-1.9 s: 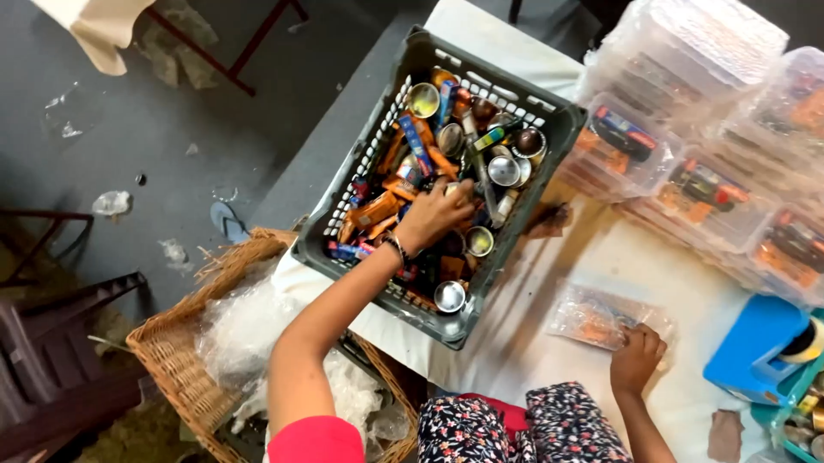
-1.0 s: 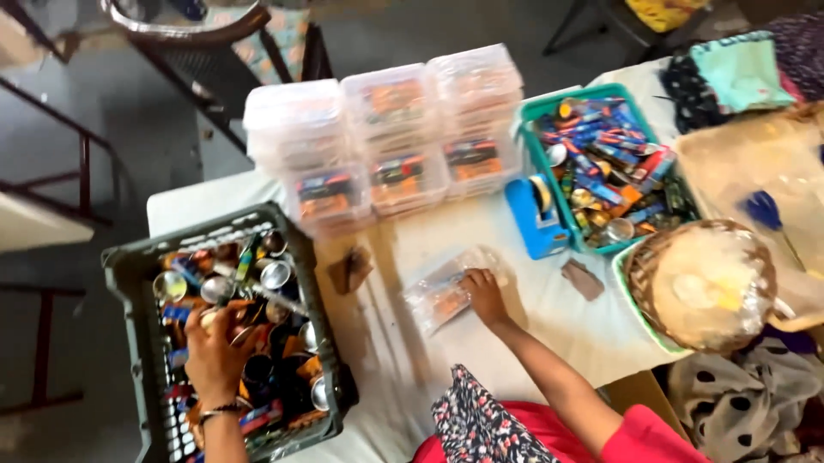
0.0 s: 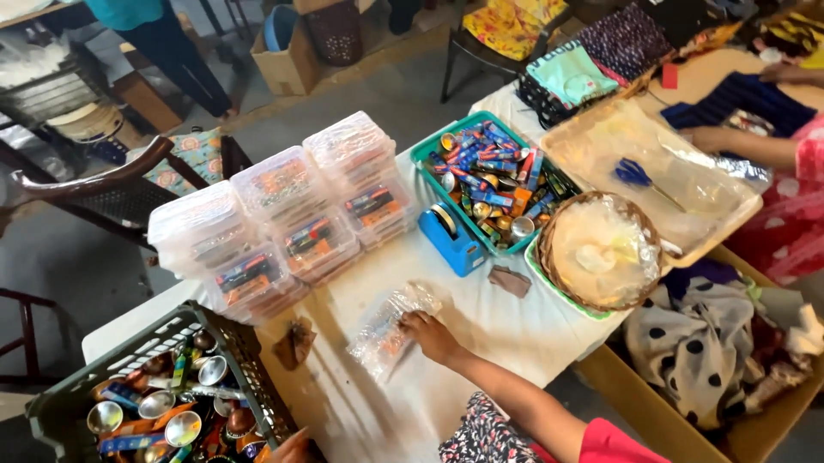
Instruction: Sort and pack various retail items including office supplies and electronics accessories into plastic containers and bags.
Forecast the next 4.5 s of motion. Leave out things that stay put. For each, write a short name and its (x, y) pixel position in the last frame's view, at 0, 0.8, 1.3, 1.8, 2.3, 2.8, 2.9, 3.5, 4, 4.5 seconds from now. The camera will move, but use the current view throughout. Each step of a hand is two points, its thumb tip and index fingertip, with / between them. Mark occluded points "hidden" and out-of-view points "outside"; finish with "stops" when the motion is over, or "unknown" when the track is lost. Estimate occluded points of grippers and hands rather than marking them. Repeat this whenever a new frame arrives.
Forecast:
bubble-wrapped plastic box: (391, 331) (405, 325) (404, 322) stops
right hand: (423, 335)/(398, 326) (428, 327)/(417, 317) (479, 256)/(467, 256) (456, 160)/(449, 159) (438, 158)/(435, 158) (459, 154)/(458, 156) (459, 156)/(458, 157) (456, 160)/(450, 162) (448, 163)/(449, 165) (452, 158)/(453, 157)

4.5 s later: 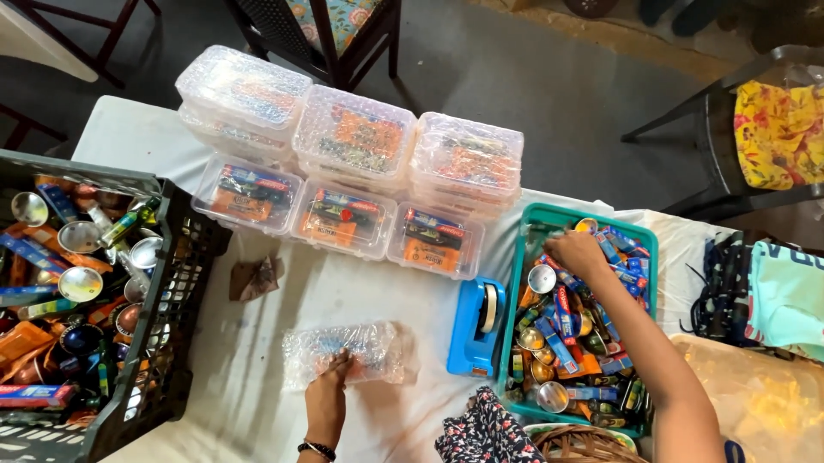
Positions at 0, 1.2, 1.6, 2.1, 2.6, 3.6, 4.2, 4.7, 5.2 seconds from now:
bubble-wrapped plastic box: (345, 355) (348, 354) (351, 351) (351, 351) (352, 353) (345, 339) (338, 334) (349, 337) (333, 353)
left hand: (335, 378)/(351, 357) (338, 367)/(350, 352) (339, 365)/(353, 349) (339, 370)/(354, 350) (339, 374)/(352, 349) (338, 365)/(349, 340) (341, 363)/(350, 350) (338, 369)/(349, 354) (340, 372)/(348, 363)
right hand: (546, 250)/(550, 249) (553, 343)/(581, 308) (563, 343)/(585, 321) (470, 365)/(486, 351) (474, 353)/(488, 354) (471, 353)/(471, 354) (365, 350)/(377, 332) (367, 358)/(419, 342) (342, 339)/(347, 320)

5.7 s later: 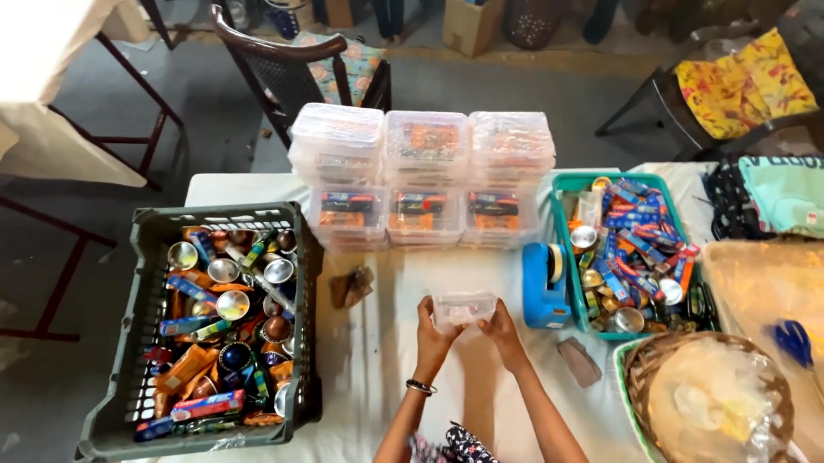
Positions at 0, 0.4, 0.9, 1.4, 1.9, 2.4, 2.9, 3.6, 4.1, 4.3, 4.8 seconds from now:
bubble-wrapped plastic box: (462, 309) (462, 312) (464, 318) (471, 322) (472, 328) (472, 335) (463, 329) (471, 327) stops
left hand: (465, 323)/(434, 298) (462, 318)/(445, 300) (444, 311)/(440, 302) (464, 341)/(456, 326) (459, 343)/(457, 334) (456, 340)/(454, 325) (452, 323)/(431, 296) (460, 338)/(472, 315) (460, 334)/(467, 315) (460, 331)/(467, 313) (461, 326)/(466, 306)
right hand: (476, 320)/(480, 297) (476, 313)/(477, 301) (466, 316)/(473, 304) (467, 322)/(474, 309) (491, 325)/(496, 314) (490, 328)/(491, 325) (483, 316)/(491, 296) (492, 324)/(484, 314) (558, 299)/(556, 304) (561, 302)/(556, 305) (553, 324)/(551, 325)

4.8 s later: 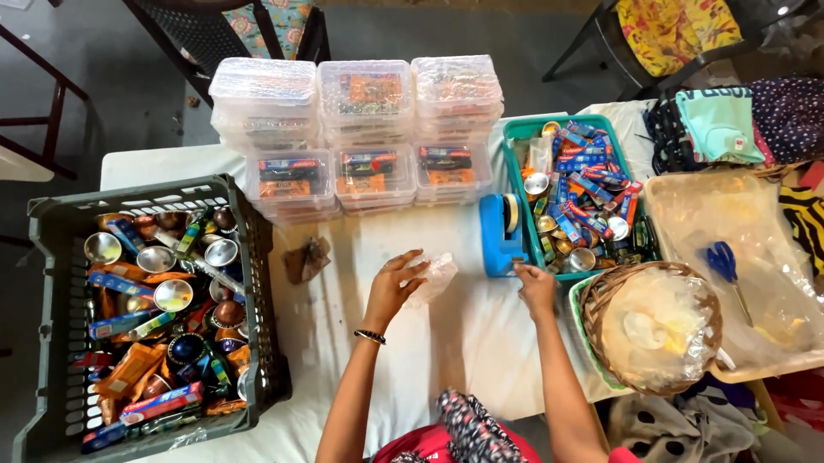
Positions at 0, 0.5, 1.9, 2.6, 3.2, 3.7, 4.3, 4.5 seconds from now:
bubble-wrapped plastic box: (434, 277) (437, 274) (395, 281) (418, 282) (417, 296) (415, 292) stops
left hand: (425, 281)/(428, 260) (426, 280)/(428, 262) (379, 283)/(363, 264) (384, 289)/(389, 274) (399, 308)/(386, 266) (408, 312)/(398, 280) (415, 300)/(406, 282) (411, 291)/(403, 280)
right hand: (517, 269)/(515, 270) (455, 271)/(460, 252) (411, 311)/(412, 282) (444, 279)/(441, 262) (447, 281)/(437, 269) (422, 273)/(417, 258) (425, 287)/(424, 275) (423, 286)/(423, 273)

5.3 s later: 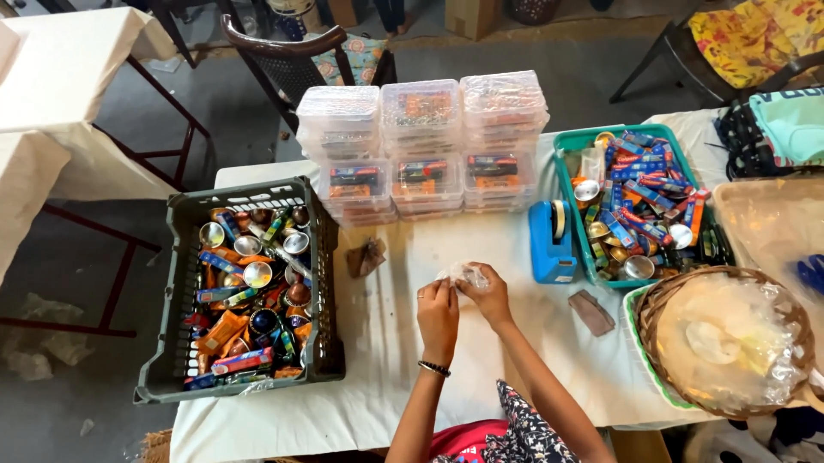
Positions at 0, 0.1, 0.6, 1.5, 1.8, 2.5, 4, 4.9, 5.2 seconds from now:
bubble-wrapped plastic box: (462, 279) (462, 280) (454, 277) (454, 282) (456, 275) (456, 273) (447, 288) (496, 286) (486, 291)
left hand: (452, 288)/(448, 278) (457, 292)/(449, 280) (454, 287)/(449, 273) (440, 270)/(453, 260) (450, 283)/(452, 259) (451, 281)/(451, 263) (438, 304)/(412, 278) (398, 214)/(395, 220) (400, 215)/(398, 212)
right hand: (458, 281)/(468, 266) (457, 281)/(468, 265) (470, 279)/(473, 260) (470, 268)/(460, 261) (473, 269)/(462, 260) (567, 257)/(569, 262) (454, 302)/(463, 272) (492, 299)/(504, 272) (492, 305)/(503, 279)

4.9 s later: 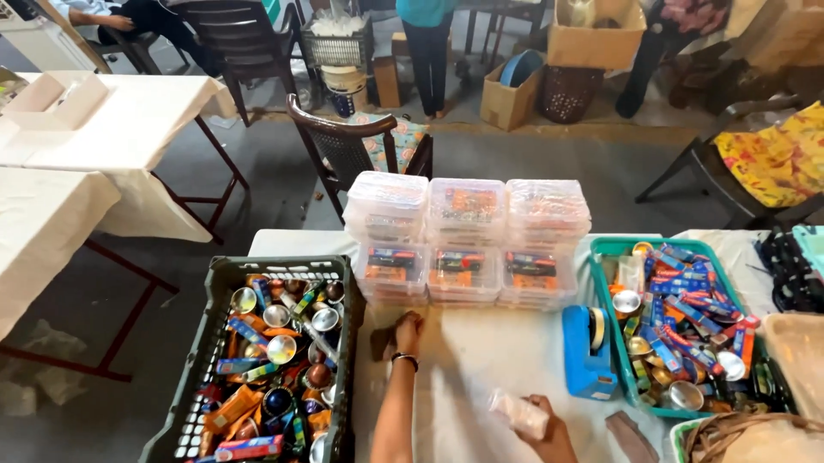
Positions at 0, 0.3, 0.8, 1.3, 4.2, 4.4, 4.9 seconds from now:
bubble-wrapped plastic box: (519, 413) (506, 414) (506, 410) (506, 412) (398, 294) stops
stack of clear plastic containers with items: (391, 271) (392, 279) (389, 275) (388, 306) outside outside outside
left hand: (417, 308)/(413, 315) (418, 308)/(416, 304) (410, 314)/(413, 312) (411, 347)/(412, 347) unknown
right hand: (512, 424)/(527, 394) (510, 430)/(524, 399) (506, 426)/(521, 401) (501, 425)/(518, 399) (431, 443)/(421, 406) (450, 442)/(435, 404) outside/(414, 443)

